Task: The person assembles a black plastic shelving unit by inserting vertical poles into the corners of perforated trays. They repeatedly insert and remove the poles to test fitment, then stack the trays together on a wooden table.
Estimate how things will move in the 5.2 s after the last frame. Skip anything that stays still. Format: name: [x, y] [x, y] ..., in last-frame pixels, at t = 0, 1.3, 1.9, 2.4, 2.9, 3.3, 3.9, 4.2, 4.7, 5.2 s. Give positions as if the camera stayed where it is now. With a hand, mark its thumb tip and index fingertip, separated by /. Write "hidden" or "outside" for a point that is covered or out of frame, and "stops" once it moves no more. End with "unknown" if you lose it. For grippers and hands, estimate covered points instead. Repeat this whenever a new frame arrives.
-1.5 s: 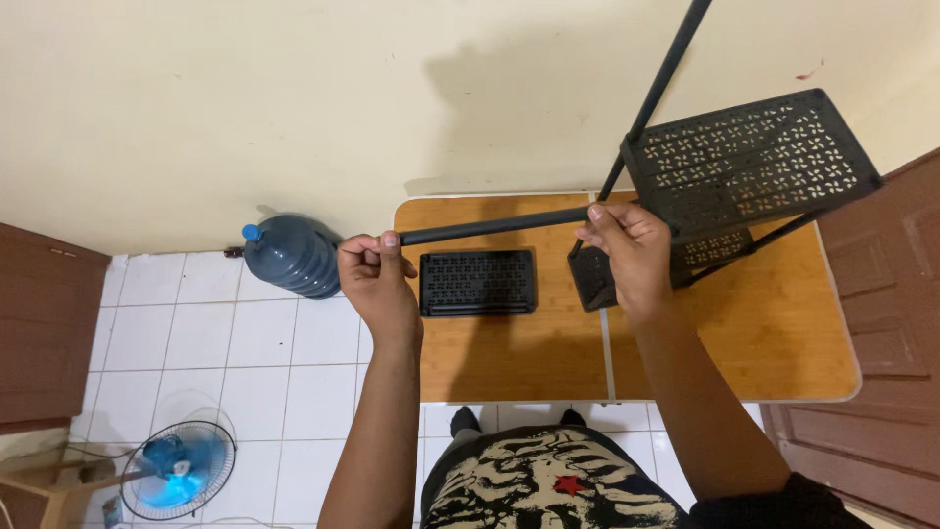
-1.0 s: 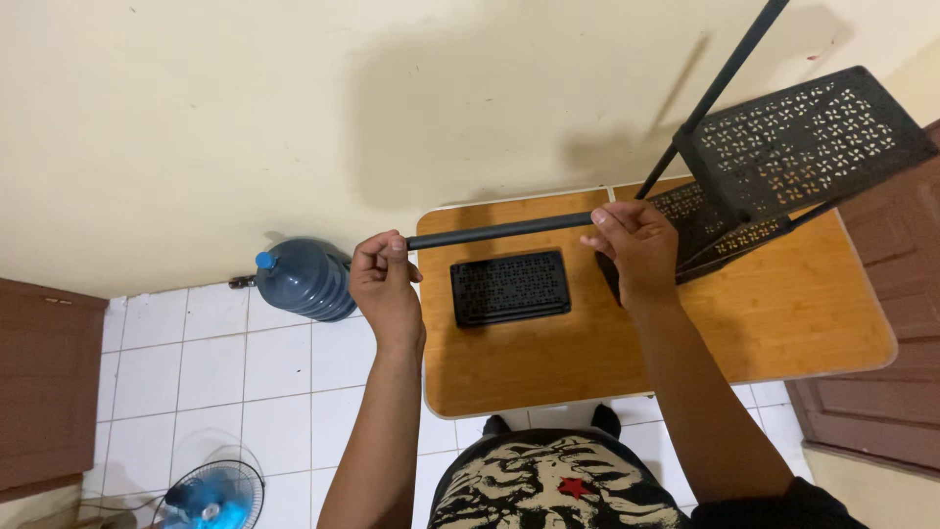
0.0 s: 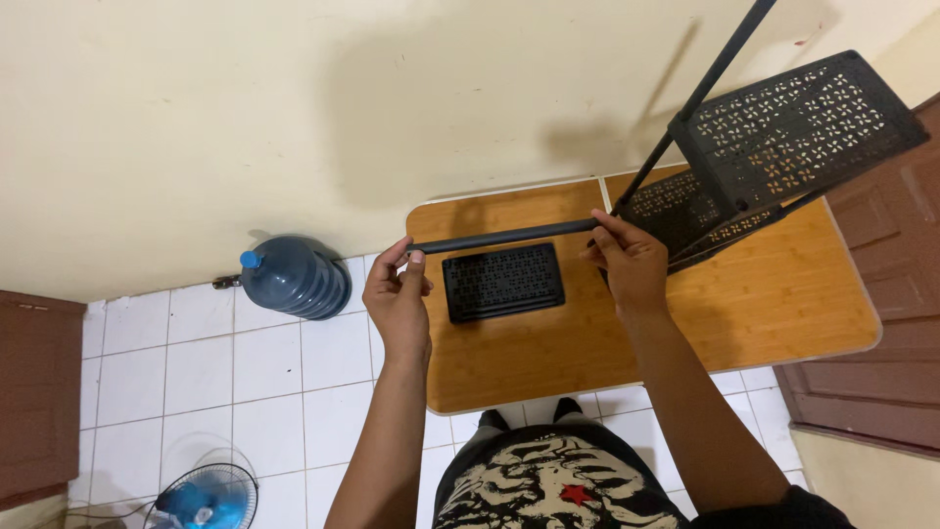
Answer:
black plastic pole: [502, 237] [513, 237] [516, 275] [518, 274] [527, 296] stops
left hand: [420, 253]/[412, 240] [452, 247]/[443, 237] [471, 280]/[466, 274] [478, 287]/[468, 275] [478, 263]/[457, 224] [467, 260]/[440, 212] [461, 251]/[437, 195] [516, 244]/[491, 189] [613, 246]/[585, 201] [625, 236]/[600, 197]
right hand: [597, 231]/[594, 213] [579, 239]/[579, 228] [564, 272]/[568, 265] [561, 274]/[568, 254] [557, 246]/[565, 217] [573, 223]/[583, 189] [684, 173]/[696, 150] [721, 165]/[741, 128] [780, 149]/[798, 108] [767, 159]/[788, 108]

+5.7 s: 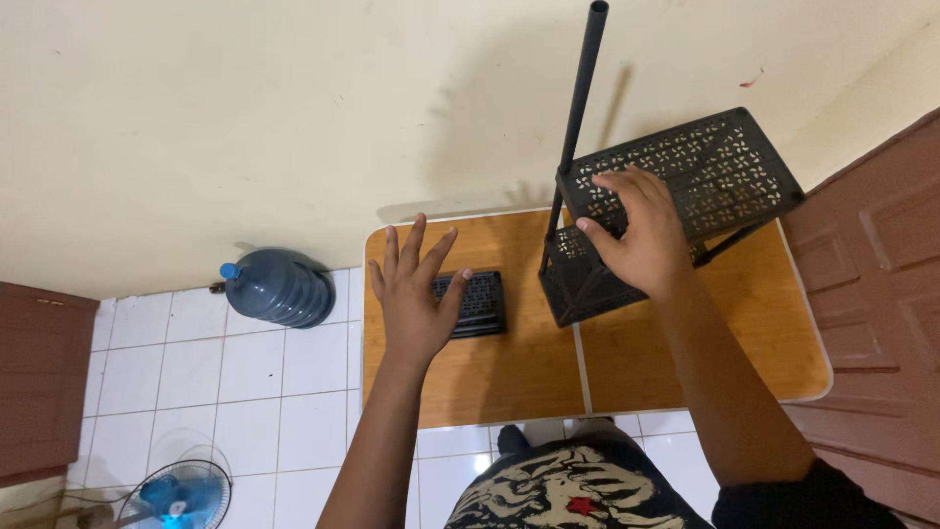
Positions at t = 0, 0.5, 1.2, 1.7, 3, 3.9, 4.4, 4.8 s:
black perforated shelf unit: [680, 188] [653, 197] [647, 197] [643, 199] [650, 196] [639, 191] [618, 188] [602, 171]
black plastic pole: [582, 88] [582, 88] [531, 94] [518, 98] [543, 98] [520, 120] [503, 151] [505, 182]
left hand: [467, 271]/[454, 234] [539, 245]/[520, 211] [542, 182]/[525, 150] [538, 178]/[535, 158] [554, 166]/[557, 145] [541, 181]/[538, 166] [530, 203]/[522, 191] [553, 226]/[538, 201]
right hand: [583, 222]/[600, 181] [578, 207]/[589, 147] [555, 186]/[545, 163] [549, 191]/[538, 161] [550, 181]/[551, 168] [537, 198]/[528, 173] [541, 266]/[541, 182] [571, 270]/[536, 200]

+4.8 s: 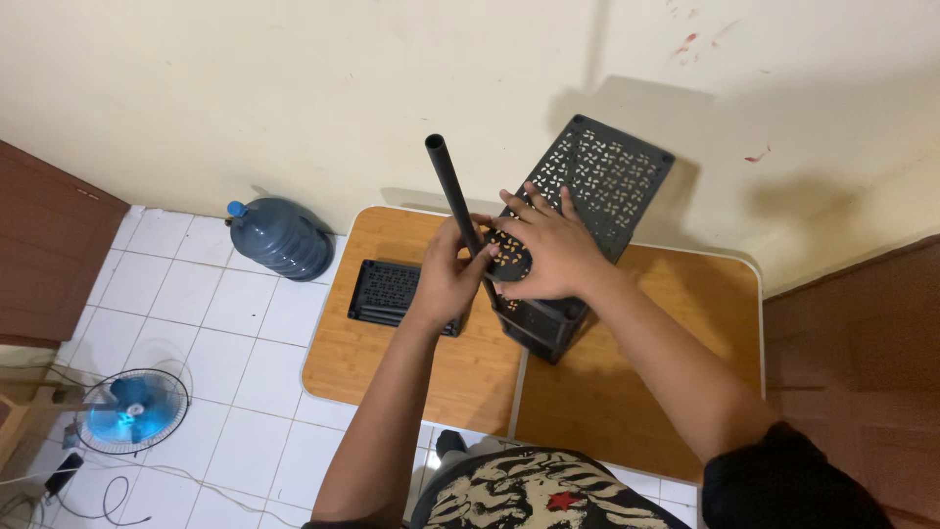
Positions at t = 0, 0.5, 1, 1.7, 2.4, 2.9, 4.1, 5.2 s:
black perforated shelf unit: [580, 213] [555, 205] [551, 205] [565, 221] stops
black plastic pole: [455, 195] [475, 229] [485, 227] [506, 231] [515, 229] stops
left hand: [495, 249]/[487, 221] [509, 271]/[500, 241] [502, 273]/[496, 258] [509, 284]/[515, 260] [512, 284]/[512, 262] [515, 281]/[513, 260] [514, 279]/[516, 251] [519, 279]/[505, 263]
right hand: [505, 295]/[492, 221] [530, 299]/[495, 252] [530, 301]/[488, 248] [507, 292]/[511, 274] [501, 292]/[506, 280] [506, 288]/[509, 271] [510, 286]/[507, 271] [511, 285]/[516, 274]

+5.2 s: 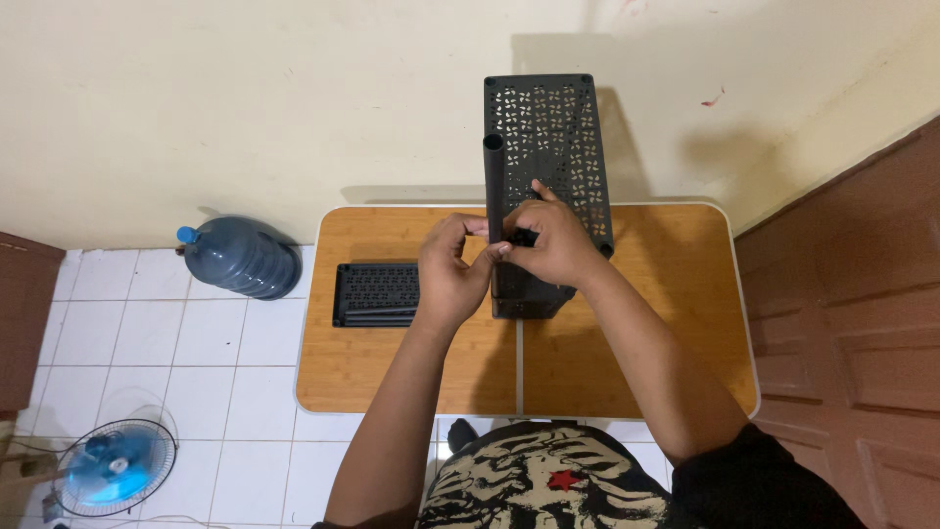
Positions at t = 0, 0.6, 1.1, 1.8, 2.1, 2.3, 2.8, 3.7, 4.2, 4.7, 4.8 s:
black plastic pole: [495, 191] [501, 188] [499, 192] [507, 190] [507, 190] [508, 188] [505, 193] [514, 193] [506, 188] stops
left hand: [508, 243]/[492, 229] [500, 242]/[499, 218] [501, 245]/[498, 230] [508, 246]/[503, 216] [508, 245]/[506, 223] [509, 245]/[502, 224] [513, 244]/[503, 231] [523, 242]/[502, 235] [517, 242]/[503, 228] [505, 239]/[510, 214] [505, 238]/[510, 214]
right hand: [500, 252]/[502, 240] [501, 255]/[502, 243] [502, 258]/[509, 238] [502, 253]/[513, 239] [503, 254]/[513, 243] [502, 251]/[511, 242] [503, 255]/[510, 241] [513, 252]/[524, 241] [506, 252]/[514, 237] stops

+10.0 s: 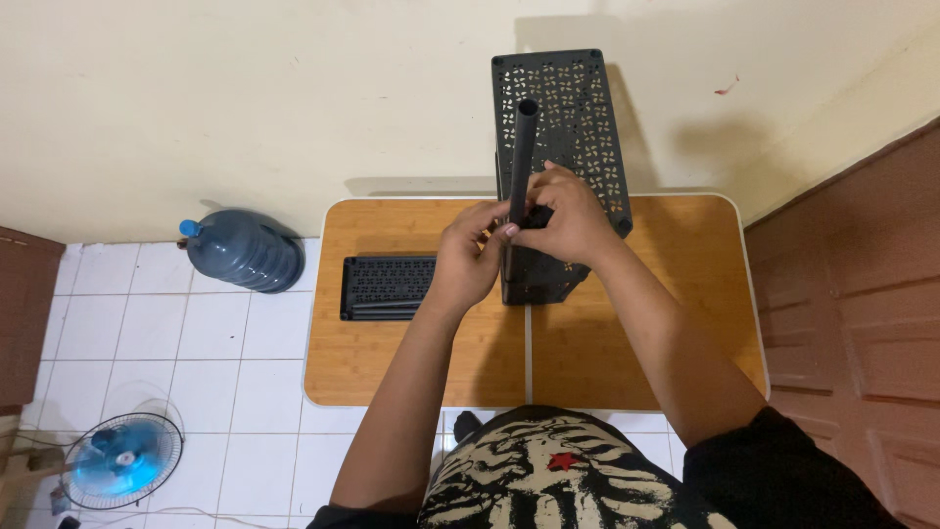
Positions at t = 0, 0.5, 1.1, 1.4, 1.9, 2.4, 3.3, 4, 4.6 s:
right hand: [512, 234]/[523, 218] [508, 232]/[508, 208] [517, 232]/[511, 202] [520, 232]/[526, 217] [518, 232]/[511, 218] [523, 233]/[511, 211] [515, 232]/[525, 222] stops

